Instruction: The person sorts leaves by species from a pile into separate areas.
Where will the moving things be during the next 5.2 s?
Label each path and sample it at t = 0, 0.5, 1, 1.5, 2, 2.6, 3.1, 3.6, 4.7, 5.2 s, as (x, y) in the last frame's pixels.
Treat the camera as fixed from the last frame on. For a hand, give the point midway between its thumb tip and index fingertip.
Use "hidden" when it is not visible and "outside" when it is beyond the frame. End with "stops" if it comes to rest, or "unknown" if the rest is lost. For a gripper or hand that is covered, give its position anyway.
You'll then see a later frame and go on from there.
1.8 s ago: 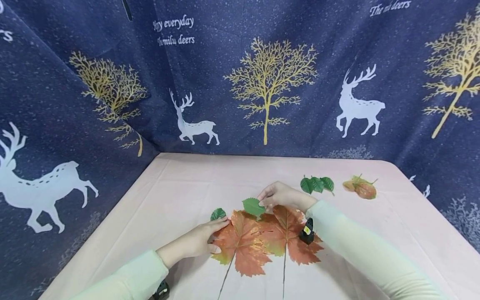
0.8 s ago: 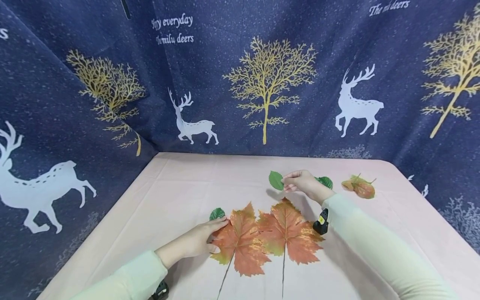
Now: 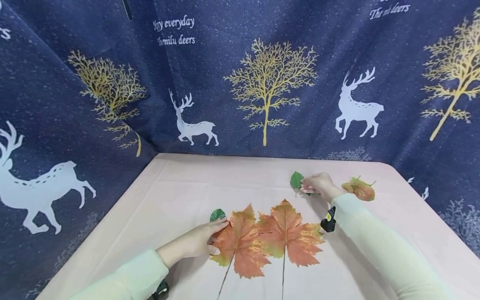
right hand: (303, 182) (303, 185) (305, 180) (291, 183) (272, 187) (241, 199) (229, 205) (223, 211) stops

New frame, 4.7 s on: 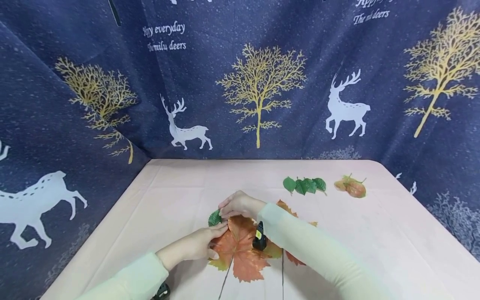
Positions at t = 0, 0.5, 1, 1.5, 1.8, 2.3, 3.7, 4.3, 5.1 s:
small dark green leaf: (215, 218) (215, 218) (217, 215) (223, 204) (236, 197) (258, 188) (277, 182) stops
right hand: (218, 213) (218, 214) (220, 210) (227, 198) (239, 191) (261, 181) (280, 176) (285, 172) (285, 187)

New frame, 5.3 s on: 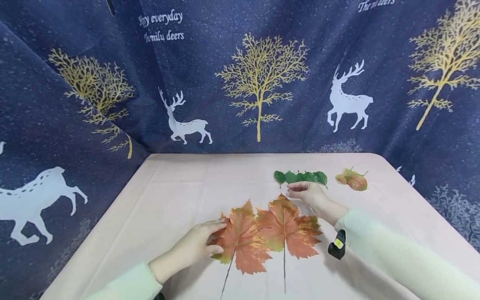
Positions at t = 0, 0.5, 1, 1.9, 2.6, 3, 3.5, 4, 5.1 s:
large orange maple leaf: (241, 236) (241, 236) (240, 236) (241, 234) (243, 232) (240, 230) (226, 204) (214, 190) (206, 179)
left hand: (224, 238) (228, 264) (227, 285) (223, 284) (215, 274) (207, 264) (192, 236) (185, 220) (180, 205)
right hand: (287, 191) (283, 207) (282, 211) (294, 220) stops

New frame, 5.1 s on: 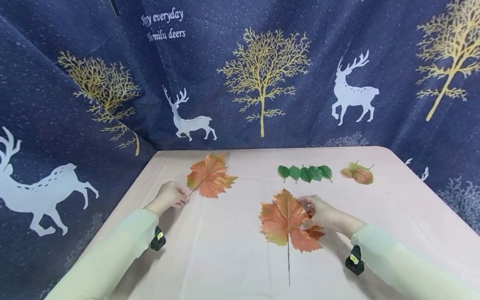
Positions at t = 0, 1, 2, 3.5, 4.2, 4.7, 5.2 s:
large orange maple leaf: (289, 221) (289, 221) (291, 221) (284, 207) (265, 191) (254, 178) (249, 171)
right hand: (299, 216) (299, 217) (297, 213) (289, 191) (271, 178) (260, 167) (253, 160)

